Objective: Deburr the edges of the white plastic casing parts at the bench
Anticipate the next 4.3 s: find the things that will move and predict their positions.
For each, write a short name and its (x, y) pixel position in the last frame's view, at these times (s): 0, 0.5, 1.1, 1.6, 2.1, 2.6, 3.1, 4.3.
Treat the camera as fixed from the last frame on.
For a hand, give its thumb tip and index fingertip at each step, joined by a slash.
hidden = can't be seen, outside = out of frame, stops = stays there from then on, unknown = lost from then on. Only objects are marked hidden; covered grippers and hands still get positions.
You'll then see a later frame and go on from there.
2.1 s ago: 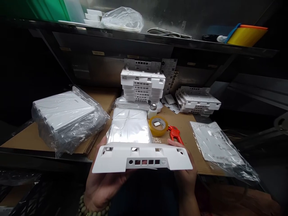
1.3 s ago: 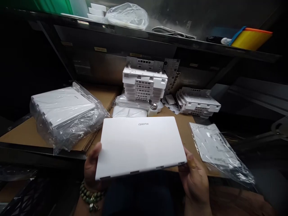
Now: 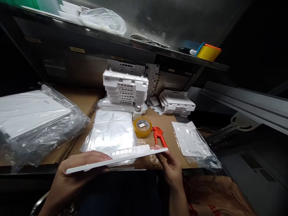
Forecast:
white plastic casing panel: (118, 158) (112, 157) (104, 146) stops
small white wiping pad: (142, 125) (142, 125) (140, 114) (139, 106) (137, 105) (134, 105) (110, 138) (110, 138)
left hand: (111, 166)/(109, 166) (98, 165)/(98, 163) (101, 160)/(102, 150) (100, 160)/(101, 150) (101, 159)/(101, 150) (102, 158)/(102, 150) (102, 160)/(105, 150) (103, 160)/(103, 152)
right hand: (157, 154)/(155, 148) (154, 144)/(150, 138) (141, 126)/(143, 125) (141, 109)/(139, 108) (140, 106)/(139, 107) (136, 108)/(135, 108) (113, 143)/(109, 143) (114, 139)/(110, 138)

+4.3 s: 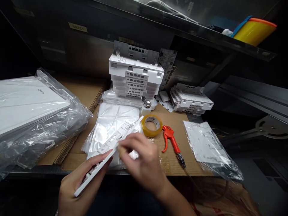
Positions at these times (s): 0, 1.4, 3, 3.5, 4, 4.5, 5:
white plastic casing panel: (110, 151) (124, 156) hidden hidden (115, 170) (126, 184) (124, 171)
small white wiping pad: (118, 146) (158, 175) (165, 158) (171, 134) (166, 132) (130, 154) (157, 121)
left hand: (108, 168)/(107, 158) (33, 165)/(89, 126) unknown
right hand: (122, 145)/(117, 144) (156, 169)/(152, 161) (166, 159)/(161, 155) (172, 137)/(169, 131) (169, 135)/(165, 131) (140, 155)/(132, 149) (158, 122)/(155, 118)

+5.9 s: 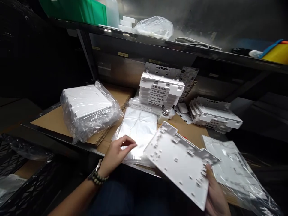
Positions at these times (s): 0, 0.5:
white plastic casing panel: (181, 162) (195, 169)
right hand: (203, 162)/(191, 157) (231, 183)/(214, 172)

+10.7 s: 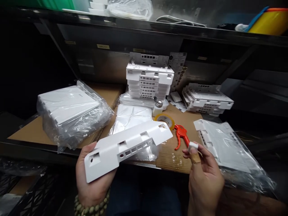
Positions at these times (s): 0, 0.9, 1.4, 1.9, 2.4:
white plastic casing panel: (128, 147) (124, 146) (124, 147) (124, 148) (138, 147)
small white wiping pad: (193, 146) (133, 157) (132, 159) (134, 159) (171, 159)
left hand: (99, 145)/(103, 135) (101, 154)/(100, 138) (100, 157)/(99, 138) (103, 158)/(100, 138) (109, 148)/(111, 139)
right hand: (191, 149)/(195, 144) (135, 161)/(133, 160) (136, 162)/(134, 161) (137, 163)/(134, 162) (170, 158)/(171, 159)

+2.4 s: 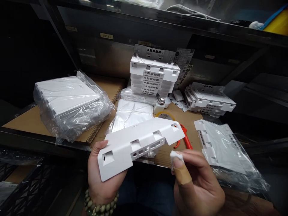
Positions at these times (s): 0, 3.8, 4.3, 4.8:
white plastic casing panel: (140, 143) (142, 146) (147, 148) (149, 148)
small white wiping pad: (176, 158) (190, 143) (199, 142) (196, 145)
left hand: (110, 142)/(112, 133) (116, 143)/(120, 132) (133, 153)/(136, 148) (90, 157)/(118, 125)
right hand: (174, 157)/(176, 157) (192, 144)/(187, 141) (204, 141)/(194, 142) (201, 143)/(187, 154)

